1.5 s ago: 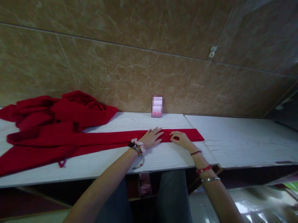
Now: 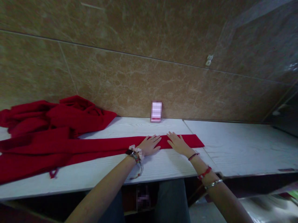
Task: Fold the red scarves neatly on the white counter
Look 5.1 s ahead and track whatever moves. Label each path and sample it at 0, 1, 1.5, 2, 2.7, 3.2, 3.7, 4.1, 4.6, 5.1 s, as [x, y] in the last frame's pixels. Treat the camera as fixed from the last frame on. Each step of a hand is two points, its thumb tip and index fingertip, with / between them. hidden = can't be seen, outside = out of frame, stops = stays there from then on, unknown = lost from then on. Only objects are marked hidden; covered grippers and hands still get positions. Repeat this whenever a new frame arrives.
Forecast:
red scarf folded into a long strip: [102, 146] [102, 146] [110, 147] [109, 150] [92, 153] stops
left hand: [160, 147]/[161, 139] [99, 151]/[110, 144] [91, 149]/[100, 144] [88, 159]/[100, 153] [86, 164]/[98, 158] [127, 148]/[131, 142] [133, 152]/[135, 142] [132, 152]/[135, 142] [143, 144]/[143, 136] [146, 147]/[146, 139]
right hand: [169, 141]/[167, 134] [178, 138]/[175, 133] [144, 149]/[136, 147] [147, 146]/[139, 144] [152, 151]/[142, 152] [142, 149]/[138, 144] [151, 149]/[151, 140] [173, 143]/[171, 136] [159, 141]/[156, 134] [187, 139]/[183, 134]

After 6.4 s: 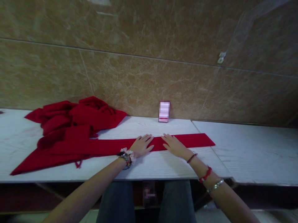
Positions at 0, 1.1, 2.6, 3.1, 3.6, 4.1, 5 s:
left hand: [153, 146]/[154, 139] [153, 147]/[154, 138] [153, 146]/[154, 138] [153, 147]/[154, 139] [129, 144]/[132, 138] [120, 149]/[130, 145] [100, 157]/[112, 150]
right hand: [164, 145]/[161, 138] [166, 146]/[162, 139] [188, 140]/[186, 134] [161, 151]/[158, 144] [163, 151]/[159, 144] [142, 153]/[139, 145] [135, 151]/[126, 152]

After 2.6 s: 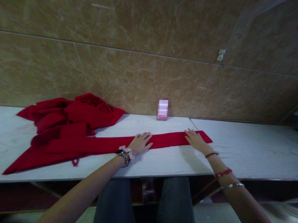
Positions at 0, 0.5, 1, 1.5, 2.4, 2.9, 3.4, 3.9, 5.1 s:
red scarf folded into a long strip: [104, 145] [104, 145] [104, 145] [104, 145] [103, 148] [105, 146] [104, 147] [104, 147] [95, 147]
left hand: [152, 144]/[153, 136] [152, 144]/[153, 136] [128, 142]/[130, 135] [118, 147]/[129, 142] [98, 155]/[110, 147] [102, 146]/[110, 143] [106, 148]/[112, 143] [116, 140]/[118, 138] [121, 135]/[124, 134]
right hand: [186, 137]/[184, 131] [160, 148]/[157, 141] [161, 148]/[158, 141] [141, 150]/[138, 143] [134, 148]/[125, 150] [128, 148]/[124, 145] [125, 147]/[121, 145] [121, 148]/[122, 148] [119, 148]/[117, 145]

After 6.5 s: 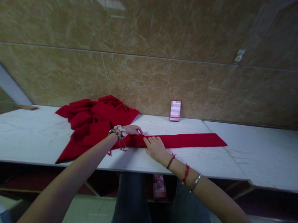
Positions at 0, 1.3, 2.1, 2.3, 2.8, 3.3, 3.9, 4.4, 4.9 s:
red scarf folded into a long strip: [132, 141] [142, 135] [136, 133] [132, 139] [135, 137] [137, 138] stops
left hand: [139, 135]/[141, 135] [169, 112]/[170, 112] [184, 126]/[194, 119] [187, 136]/[196, 131] [185, 129]/[197, 126] [191, 133]/[200, 130] [195, 137]/[199, 135] [191, 141]/[197, 139] [188, 142]/[197, 140]
right hand: [145, 148]/[144, 139] [175, 118]/[170, 116] [214, 119]/[207, 113] [216, 135]/[208, 129] [223, 133]/[213, 125] [224, 136]/[215, 128] [226, 139]/[216, 130] [227, 142]/[215, 134] [223, 142]/[213, 135]

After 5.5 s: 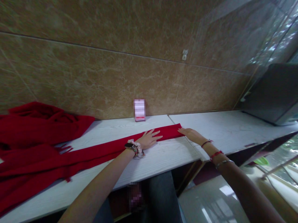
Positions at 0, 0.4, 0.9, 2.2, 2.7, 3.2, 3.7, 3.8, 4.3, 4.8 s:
red scarf folded into a long strip: [93, 155] [92, 156] [88, 160] [79, 166] [72, 170] [81, 165] [77, 171] [78, 170] [69, 171] [69, 171]
left hand: [156, 141]/[163, 138] [157, 143]/[163, 138] [141, 148]/[146, 142] [109, 154]/[114, 147] [64, 167]/[73, 154] [43, 171]/[55, 160] [35, 187]/[49, 180] [29, 187]/[46, 179] [64, 173]/[80, 160] [64, 177]/[81, 166]
right hand: [186, 134]/[177, 132] [178, 127]/[171, 123] [175, 129]/[173, 126] [137, 149]/[132, 144] [132, 146]/[124, 145] [129, 146]/[120, 146] [134, 150]/[124, 150] [135, 149]/[124, 149] [136, 149]/[124, 150] [136, 151]/[125, 152]

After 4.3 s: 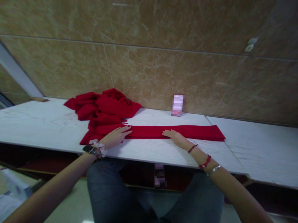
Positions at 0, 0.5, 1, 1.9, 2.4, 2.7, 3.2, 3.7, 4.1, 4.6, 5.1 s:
left hand: [123, 136]/[131, 132] [123, 139]/[132, 136] [124, 138]/[132, 135] [150, 135]/[154, 131] [149, 136]/[154, 131] [149, 136]/[150, 129] [150, 136]/[153, 129] [151, 137]/[158, 133] [167, 138]/[170, 131] [166, 139]/[171, 134] [161, 134]/[164, 127]
right hand: [170, 137]/[160, 135] [170, 139]/[161, 137] [169, 139]/[161, 137] [159, 135]/[156, 130] [159, 135]/[158, 131] [159, 136]/[159, 129] [161, 136]/[162, 129] [178, 134]/[174, 129] [184, 137]/[177, 134] [186, 140]/[178, 136] [173, 130]/[171, 125]

